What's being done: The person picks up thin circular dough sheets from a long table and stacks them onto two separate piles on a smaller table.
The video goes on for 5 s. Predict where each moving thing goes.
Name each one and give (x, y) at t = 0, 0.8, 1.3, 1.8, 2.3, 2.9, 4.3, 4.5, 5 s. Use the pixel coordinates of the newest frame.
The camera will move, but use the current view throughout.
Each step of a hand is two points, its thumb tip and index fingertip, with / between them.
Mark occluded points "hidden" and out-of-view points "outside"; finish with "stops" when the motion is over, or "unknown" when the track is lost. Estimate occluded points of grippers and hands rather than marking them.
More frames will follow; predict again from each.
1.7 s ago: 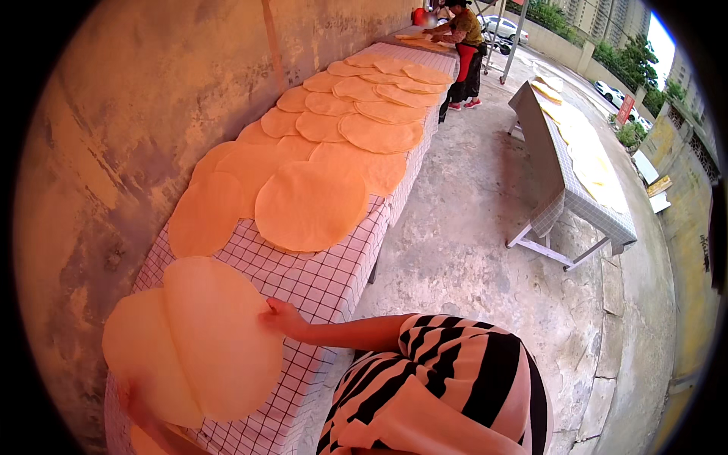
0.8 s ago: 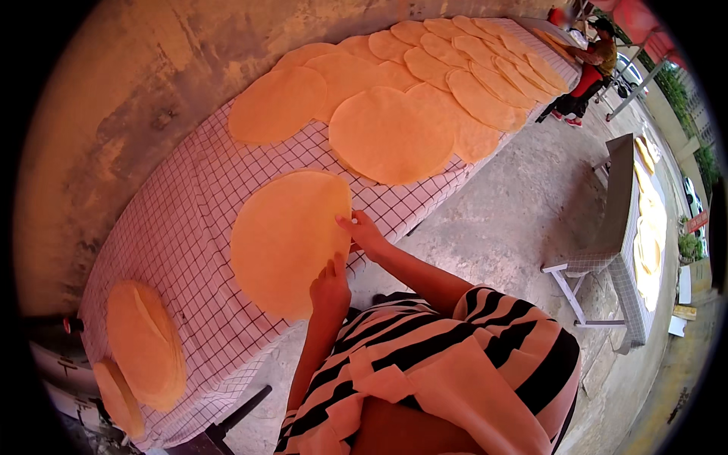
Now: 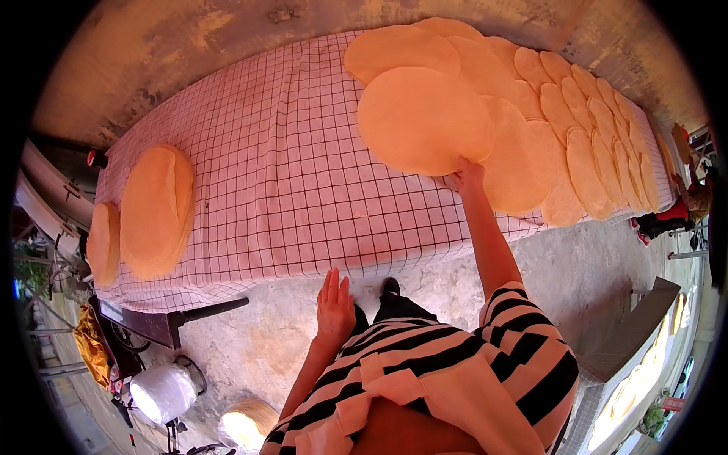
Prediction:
left hand: (349, 298)/(346, 279) (206, 323)/(201, 319) (170, 304)/(163, 298) (159, 246)/(154, 232) (166, 238)/(163, 221) (187, 220)/(183, 207) (177, 225)/(175, 211) (183, 224)/(179, 210) (183, 225)/(178, 212)
right hand: (460, 153)/(462, 151) (201, 205)/(210, 205) (166, 177)/(171, 175) (190, 197)/(192, 196) (186, 202)/(189, 204) (206, 200)/(209, 192) (199, 199)/(203, 198) (198, 199)/(202, 195) (195, 198)/(198, 202)

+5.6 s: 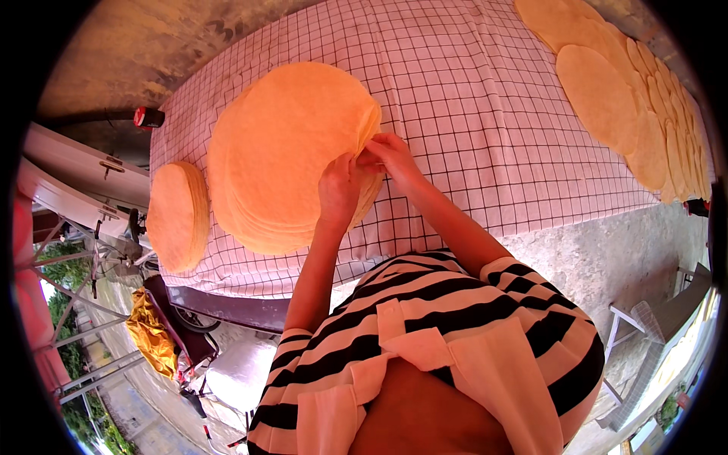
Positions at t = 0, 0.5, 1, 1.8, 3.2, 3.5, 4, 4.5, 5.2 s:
batch of round dough sheets: (298, 142) (298, 144) (296, 143) (262, 111) (288, 151) stops
left hand: (353, 161)/(351, 155) (348, 160)/(346, 159) (348, 163)/(343, 157) (271, 138)/(273, 120) (334, 195)/(334, 177) (344, 185)/(349, 163) (345, 182)/(350, 159) (350, 180)/(347, 164) (338, 187)/(341, 168)
right hand: (369, 141)/(372, 141) (364, 151)/(366, 145) (363, 155)/(365, 148) (367, 146)/(369, 144) (379, 151)/(381, 151) (378, 154)/(382, 148) (377, 153)/(381, 151) (369, 150)/(369, 149) (382, 148)/(383, 139)

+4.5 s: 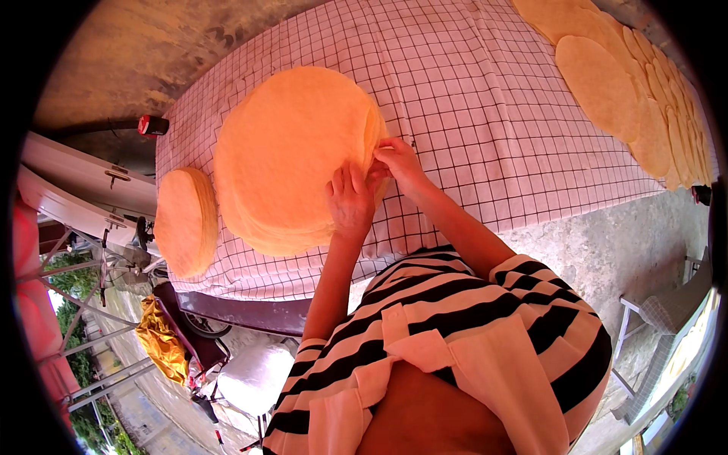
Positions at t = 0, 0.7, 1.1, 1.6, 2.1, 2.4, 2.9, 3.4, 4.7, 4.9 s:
batch of round dough sheets: (295, 147) (295, 145) (294, 146) (277, 130) (297, 149) (298, 148) (280, 135) (297, 154) (304, 184) (303, 190)
left hand: (358, 178)/(354, 162) (346, 185)/(349, 165) (356, 182)/(353, 164) (287, 162)/(289, 143) (342, 198)/(342, 180) (350, 198)/(350, 178) (303, 182)/(305, 165) (325, 214)/(325, 197) (316, 266)/(314, 251) (317, 268)/(316, 252)
right hand: (376, 148)/(376, 147) (388, 145)/(389, 137) (378, 147)/(379, 152) (396, 142)/(393, 146) (390, 158)/(392, 159) (383, 161)/(383, 160) (392, 157)/(391, 157) (380, 169)/(378, 169) (365, 167)/(372, 161) (365, 181)/(375, 173)

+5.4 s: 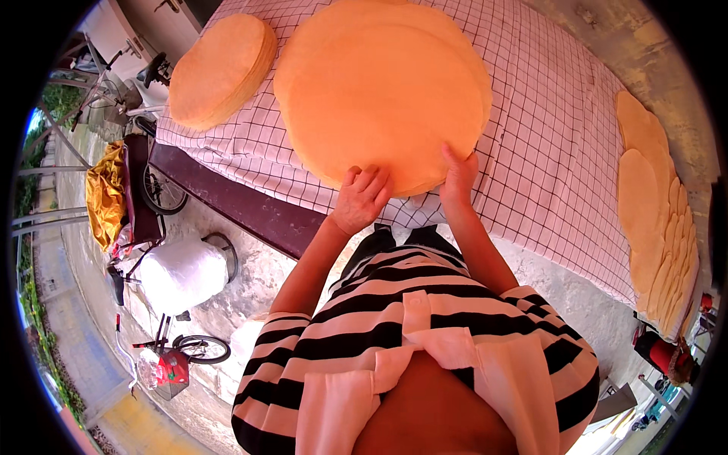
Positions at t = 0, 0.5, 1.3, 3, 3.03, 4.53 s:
batch of round dough sheets: (381, 108) (362, 135) (366, 147) (190, 156) (182, 155) (177, 78)
left hand: (380, 195)/(389, 178) (309, 186)/(335, 186) (338, 205)/(309, 188) (199, 136)/(202, 125) (193, 133)/(196, 122) (186, 95)/(176, 86)
right hand: (445, 143)/(456, 140) (444, 173)/(448, 166) (452, 175)/(451, 166) (332, 150)/(359, 127) (325, 145)/(354, 121) (220, 74)/(233, 58)

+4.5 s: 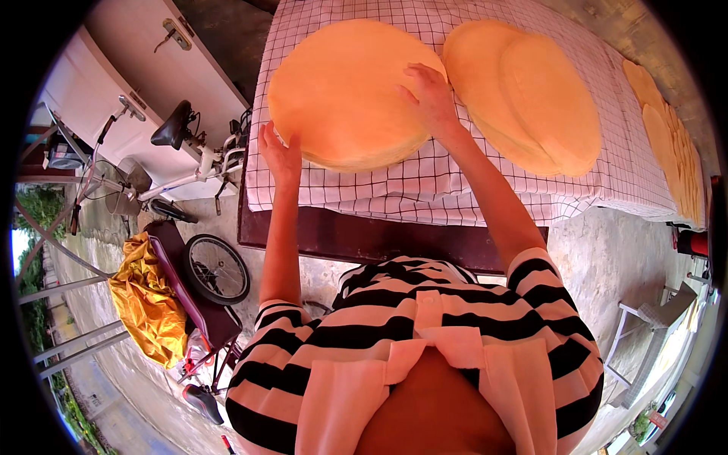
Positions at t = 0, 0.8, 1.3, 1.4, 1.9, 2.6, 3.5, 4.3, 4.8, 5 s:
batch of round dough sheets: (356, 91) (356, 88) (360, 87) (362, 89) (357, 91) (372, 88) (385, 85) stops
batch of round dough sheets: (546, 102) (546, 102) (546, 102) (546, 102) (546, 102) (546, 102) (573, 113) (566, 112) (582, 92) (583, 100)
left hand: (298, 132)/(271, 121) (309, 108)/(278, 97) (306, 107)/(278, 95) (294, 100)/(268, 92) (286, 84)/(270, 80) (360, 165)/(346, 132) (565, 129)/(567, 125) (544, 145)/(555, 137) (575, 97)/(585, 94) (567, 121)/(579, 119)
right hand: (397, 94)/(408, 74) (344, 177)/(334, 143) (325, 175)/(313, 142) (337, 147)/(338, 115) (423, 91)/(448, 81) (426, 92)/(446, 80) (583, 152)/(579, 148) (585, 166)/(582, 165) (580, 168)/(577, 167) (580, 167)/(576, 166)

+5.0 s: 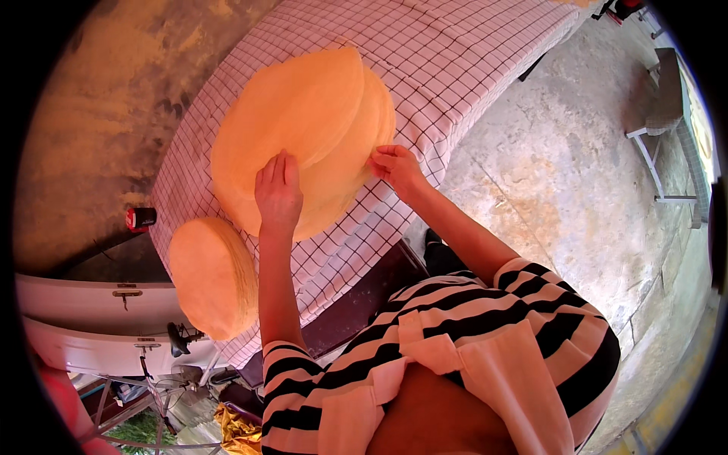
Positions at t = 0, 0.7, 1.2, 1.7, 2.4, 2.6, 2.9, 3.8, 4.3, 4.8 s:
batch of round dough sheets: (291, 116) (305, 125) (305, 117) (307, 125) (298, 115) (304, 121) (302, 121) (306, 119) (293, 112) (303, 119)
left hand: (288, 171)/(290, 155) (303, 172)/(301, 159) (308, 172)/(312, 157) (324, 183)/(322, 167) (312, 162)/(314, 147) (320, 166)/(321, 150) (317, 165)/(320, 150) (330, 165)/(328, 149) (296, 161)/(298, 149) (308, 174)/(309, 155)
right hand: (376, 152)/(378, 151) (360, 149)/(359, 150) (380, 139)/(380, 138) (363, 139)/(363, 143) (376, 130)/(374, 131) (362, 137)/(359, 136) (358, 133)/(357, 132) (366, 126)/(366, 130) (378, 126)/(378, 127) (366, 135)/(364, 137)

